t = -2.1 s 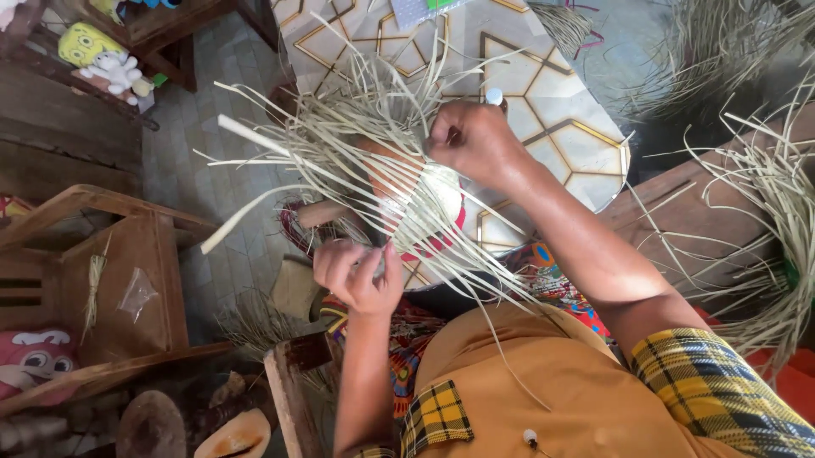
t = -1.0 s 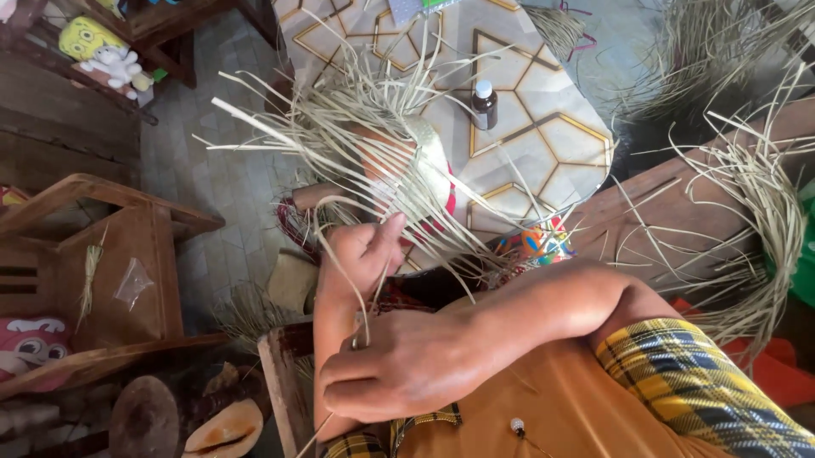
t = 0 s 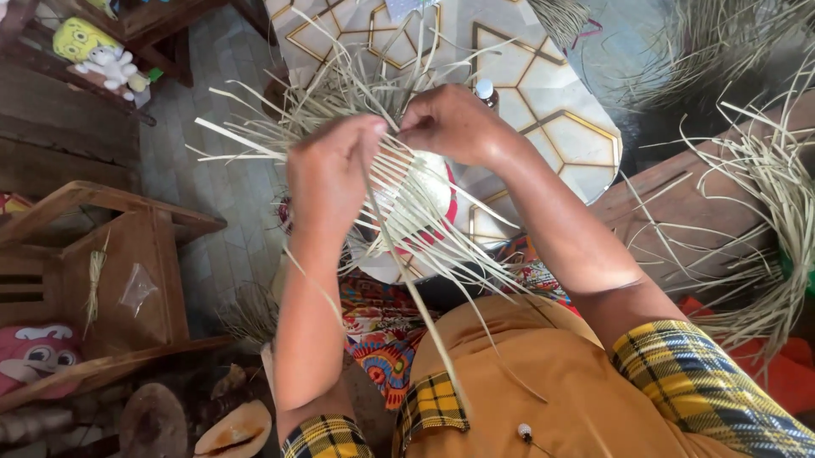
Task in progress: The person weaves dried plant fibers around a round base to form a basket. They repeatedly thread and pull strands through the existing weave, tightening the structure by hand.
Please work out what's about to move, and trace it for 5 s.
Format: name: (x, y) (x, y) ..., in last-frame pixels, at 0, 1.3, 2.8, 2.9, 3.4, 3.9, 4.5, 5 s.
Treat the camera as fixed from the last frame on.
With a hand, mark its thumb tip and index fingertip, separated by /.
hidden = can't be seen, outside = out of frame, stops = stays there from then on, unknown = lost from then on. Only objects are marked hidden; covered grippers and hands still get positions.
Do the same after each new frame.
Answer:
partly woven straw basket on a round form: (407, 188) (408, 193) (389, 185) (389, 184) (370, 175) (365, 186) (366, 188) (361, 194)
left hand: (379, 128)/(382, 121) (404, 165)/(400, 173) (359, 206)/(368, 242) (374, 227)/(369, 238) (364, 236)/(357, 236) (352, 237)/(358, 227) (361, 237)/(359, 244) (373, 229)/(364, 244)
right hand: (407, 138)/(403, 143) (404, 163)/(409, 155) (322, 370)/(321, 372) (324, 372)/(323, 373) (350, 236)/(345, 219) (320, 218)/(340, 218) (331, 192)/(338, 209) (337, 190)/(333, 215)

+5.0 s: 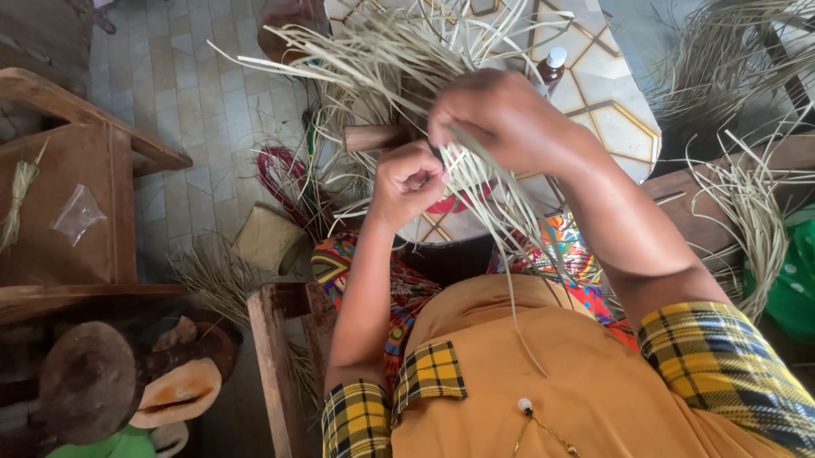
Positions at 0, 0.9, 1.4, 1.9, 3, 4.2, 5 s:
partly woven straw basket on a round form: (461, 127) (471, 109) (461, 106) (476, 121) (485, 107) stops
left hand: (446, 173)/(437, 186) (455, 175)/(437, 146) (451, 170)/(436, 119) (464, 166)/(421, 105) (462, 163)/(435, 103) (453, 164)/(429, 105) (466, 158)/(440, 99)
right hand: (452, 112)/(441, 140) (456, 131)/(445, 153) (448, 162)/(449, 153) (483, 206)/(475, 205) (509, 199)/(483, 183) (498, 222)/(500, 210) (487, 134)/(468, 137)

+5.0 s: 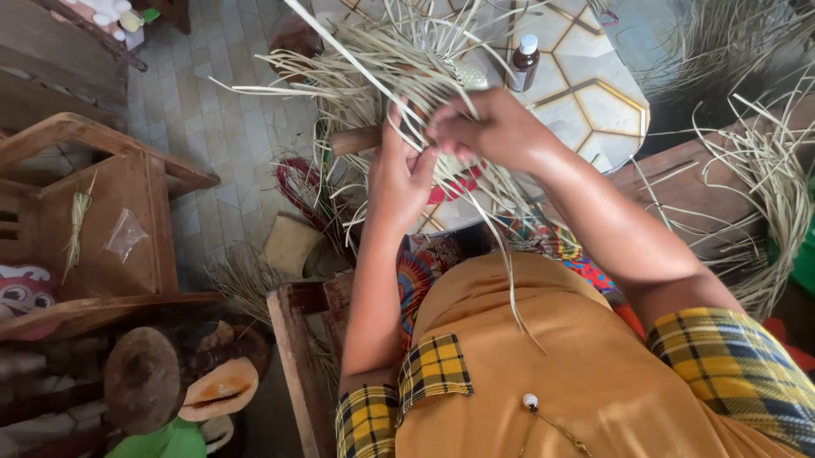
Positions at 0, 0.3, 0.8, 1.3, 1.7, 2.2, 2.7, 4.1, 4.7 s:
partly woven straw basket on a round form: (443, 108) (443, 120) (443, 105) (448, 106) (449, 105) (450, 106) (464, 104) (477, 123) (467, 129)
left hand: (433, 154)/(400, 103) (436, 152)/(419, 112) (440, 152)/(419, 112) (434, 149)/(408, 125) (436, 144)/(403, 110) (441, 144)/(396, 90) (453, 129)/(415, 99) (446, 151)/(417, 106) (430, 167)/(414, 119)
right hand: (444, 130)/(428, 135) (432, 119)/(425, 105) (424, 122)/(428, 106) (486, 159)/(491, 169) (461, 165)/(479, 155) (464, 159)/(469, 165) (454, 114)/(435, 94) (510, 97)/(491, 74) (513, 128)/(509, 112)

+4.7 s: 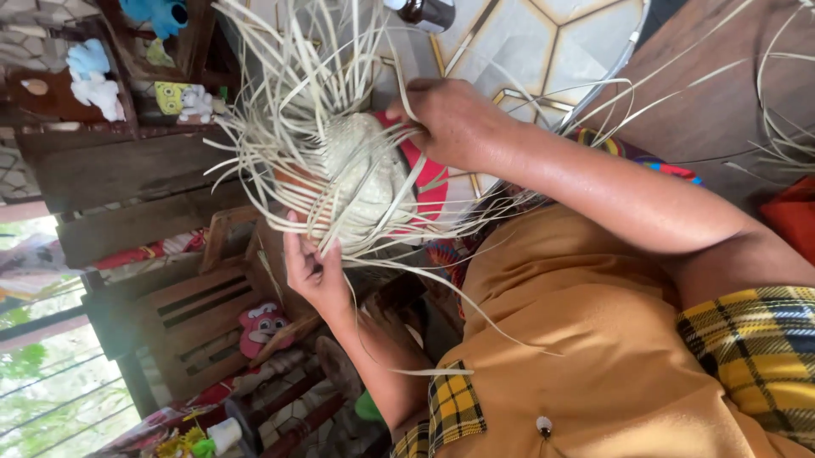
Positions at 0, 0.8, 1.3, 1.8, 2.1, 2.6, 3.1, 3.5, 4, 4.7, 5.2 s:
partly woven straw basket on a round form: (350, 178) (353, 175) (341, 206) (338, 202) (341, 201) (333, 205) (324, 214) (318, 225) (317, 217) (298, 229) (299, 234)
left hand: (337, 236)/(287, 215) (335, 232)/(265, 213) (304, 257)/(281, 236) (302, 248)/(280, 233) (305, 256)/(284, 234) (301, 266)/(280, 237) (289, 256)/(272, 229) (279, 259)/(265, 231) (325, 281)/(315, 260) (257, 274)/(248, 242) (255, 281)/(251, 243)
right hand: (409, 131)/(391, 120) (394, 163)/(349, 117) (344, 186)/(311, 140) (336, 178)/(321, 139) (330, 195)/(314, 141) (314, 145)/(322, 157) (308, 169)/(288, 161) (329, 191)/(277, 172) (319, 197)/(262, 172) (330, 193)/(270, 172) (319, 197)/(277, 166)

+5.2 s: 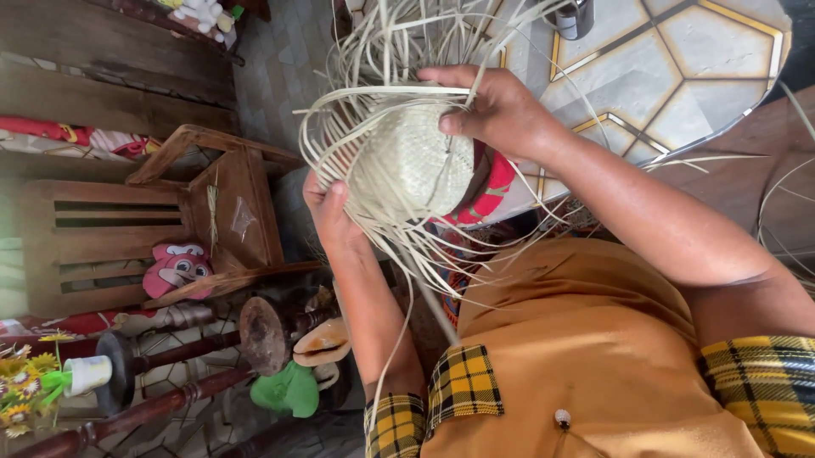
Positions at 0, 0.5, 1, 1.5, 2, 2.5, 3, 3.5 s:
partly woven straw basket on a round form: (405, 155) (416, 156) (415, 151) (405, 158) (414, 147) (386, 153) (377, 161) (378, 164)
left hand: (339, 183)/(342, 143) (379, 187)/(358, 145) (385, 183)/(368, 151) (388, 190)/(378, 172) (409, 211)/(388, 205) (395, 213)/(358, 181) (395, 218)/(364, 192) (402, 213)/(353, 187)
right hand: (443, 127)/(421, 75) (460, 127)/(439, 83) (474, 145)/(467, 105) (472, 170)/(461, 171) (488, 174)/(462, 143) (472, 176)/(425, 164) (387, 202)/(360, 199) (386, 232)/(376, 231)

